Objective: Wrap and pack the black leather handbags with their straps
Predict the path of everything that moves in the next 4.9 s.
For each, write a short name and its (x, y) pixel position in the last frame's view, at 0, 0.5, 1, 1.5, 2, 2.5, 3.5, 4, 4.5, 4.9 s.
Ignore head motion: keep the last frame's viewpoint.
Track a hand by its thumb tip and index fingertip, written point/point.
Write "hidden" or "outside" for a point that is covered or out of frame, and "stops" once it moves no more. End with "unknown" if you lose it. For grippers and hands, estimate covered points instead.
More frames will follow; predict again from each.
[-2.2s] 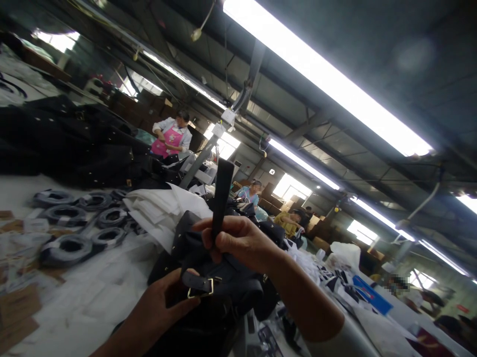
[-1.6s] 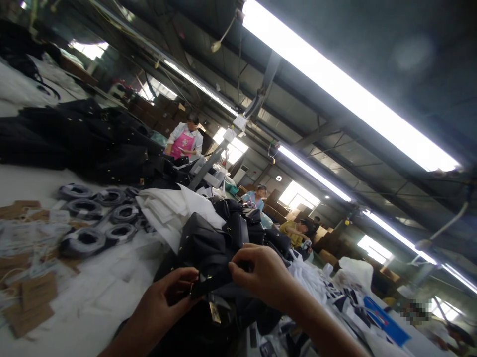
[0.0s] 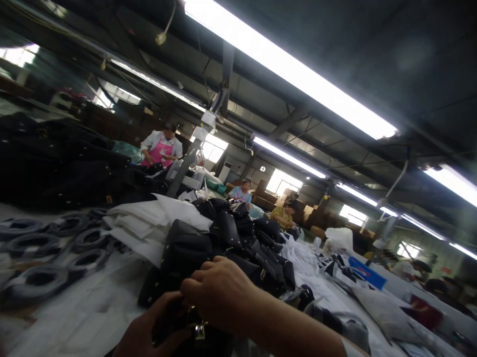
black leather handbag with gold-buckled strap: (195, 335) (186, 344) (178, 354) outside outside (169, 349) (164, 350) outside outside outside
right hand: (186, 303)/(192, 297) (200, 293)/(195, 296) (201, 292)/(194, 299) (198, 292)/(192, 298) (184, 302)/(178, 292) (201, 307)/(212, 243) (185, 308)/(190, 293) (192, 309)/(189, 290) (198, 305)/(194, 291) (200, 303)/(195, 291)

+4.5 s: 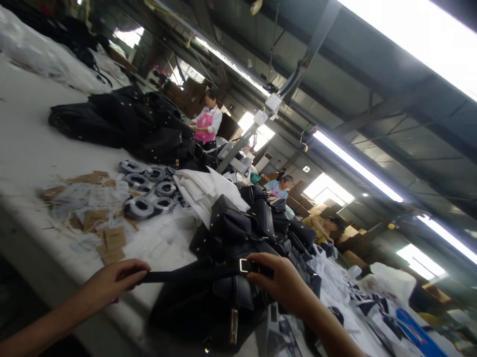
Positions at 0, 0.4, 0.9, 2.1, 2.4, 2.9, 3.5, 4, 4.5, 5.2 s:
black leather handbag with gold-buckled strap: (207, 307) (206, 306) (218, 311) (220, 316) (226, 316) (237, 313) (232, 316) (237, 315) (246, 322) (248, 323)
left hand: (151, 270)/(149, 271) (160, 277)/(161, 280) (201, 282)/(205, 271) (205, 286)/(208, 278) (206, 293)/(209, 283) (212, 297)/(215, 290) (211, 291)/(211, 283) (212, 282)/(209, 274) (240, 256)/(236, 244) (242, 276)/(241, 271)
right hand: (249, 274)/(245, 261) (250, 274)/(245, 261) (252, 279)/(248, 264) (256, 282)/(255, 259) (259, 280)/(257, 257) (274, 263)/(264, 253) (277, 259)/(263, 248) (270, 282)/(270, 253) (275, 259)/(265, 244) (317, 264)/(302, 242)

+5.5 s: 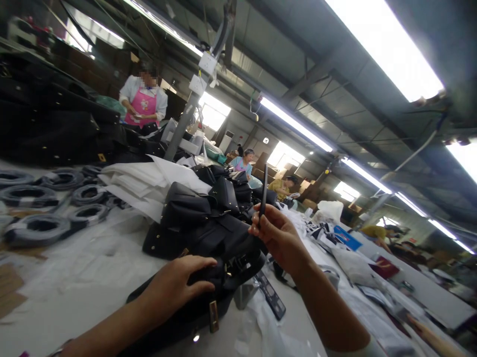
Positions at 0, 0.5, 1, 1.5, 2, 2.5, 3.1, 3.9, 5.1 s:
black leather handbag with gold-buckled strap: (190, 302) (193, 306) (187, 304) (185, 297) (179, 309) (180, 309) (184, 306) (184, 310) (180, 309)
left hand: (209, 284)/(217, 262) (215, 271)/(216, 258) (201, 271)/(200, 263) (191, 272)/(192, 257) (193, 256)/(196, 243) (197, 258)/(199, 244) (201, 257)/(205, 256) (190, 282)/(192, 271) (186, 292)/(189, 277)
right hand: (261, 217)/(255, 210) (215, 287)/(215, 256) (214, 272)/(222, 271) (226, 251)/(215, 235) (188, 268)/(193, 234) (200, 261)/(200, 247) (208, 262)/(201, 254) (206, 281)/(201, 276) (201, 283)/(196, 273)

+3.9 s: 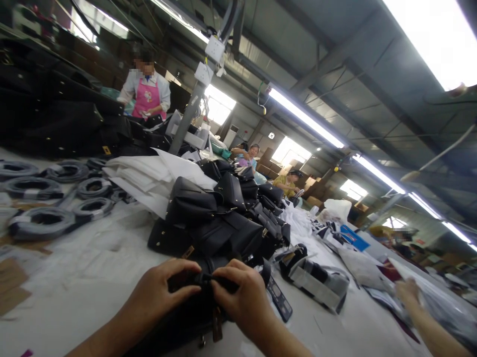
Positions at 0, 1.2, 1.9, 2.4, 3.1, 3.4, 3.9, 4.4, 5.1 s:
black leather handbag with gold-buckled strap: (190, 315) (187, 315) (183, 319) (180, 312) (176, 310) (177, 312) (185, 311) stops
left hand: (196, 285)/(199, 272) (193, 295)/(196, 279) (194, 277)/(194, 268) (131, 295)/(137, 275) (138, 309)/(145, 291) (167, 292)/(173, 280) (168, 287)/(170, 282) (171, 288)/(170, 280) (166, 288)/(163, 275)
right hand: (214, 285)/(209, 280) (208, 288)/(203, 276) (190, 299)/(191, 271) (194, 297)/(194, 278) (197, 284)/(184, 274) (193, 286)/(184, 284) (184, 284)/(184, 275) (177, 275)/(181, 267) (178, 266)/(180, 259)

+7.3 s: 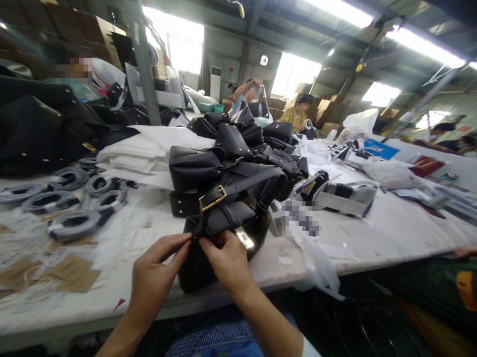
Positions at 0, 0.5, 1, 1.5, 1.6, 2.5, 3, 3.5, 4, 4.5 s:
black leather handbag with gold-buckled strap: (224, 240) (226, 241) (217, 247) (213, 247) (212, 247) (215, 246) (218, 243) (223, 242) (221, 242) (217, 247)
left hand: (190, 245)/(191, 238) (192, 259)/(200, 239) (192, 250)/(195, 246) (193, 248)/(192, 239) (192, 248)/(191, 240) (199, 243)/(198, 236) (196, 240)/(195, 236) (198, 243)/(197, 238) (204, 240)/(205, 234) (194, 244)/(193, 233)
right hand: (200, 237)/(201, 233) (204, 241)/(202, 240) (201, 237)/(204, 245) (203, 239)/(208, 240) (203, 238)/(209, 239) (207, 240)/(205, 241) (208, 248)/(202, 243) (212, 243)/(214, 241) (213, 240)/(217, 242) (211, 238)/(201, 234)

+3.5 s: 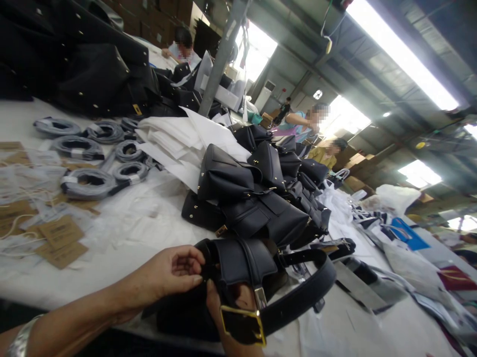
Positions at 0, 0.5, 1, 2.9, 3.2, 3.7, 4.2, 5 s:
black leather handbag with gold-buckled strap: (227, 288) (225, 285) (225, 302) (210, 307) (218, 310) (233, 317) (255, 327) (257, 333)
left hand: (203, 281)/(201, 267) (209, 276)/(211, 265) (200, 282)/(201, 262) (229, 239)/(222, 234) unknown
right hand: (213, 279)/(215, 275) (216, 276)/(217, 276) (226, 292)/(214, 277) unknown

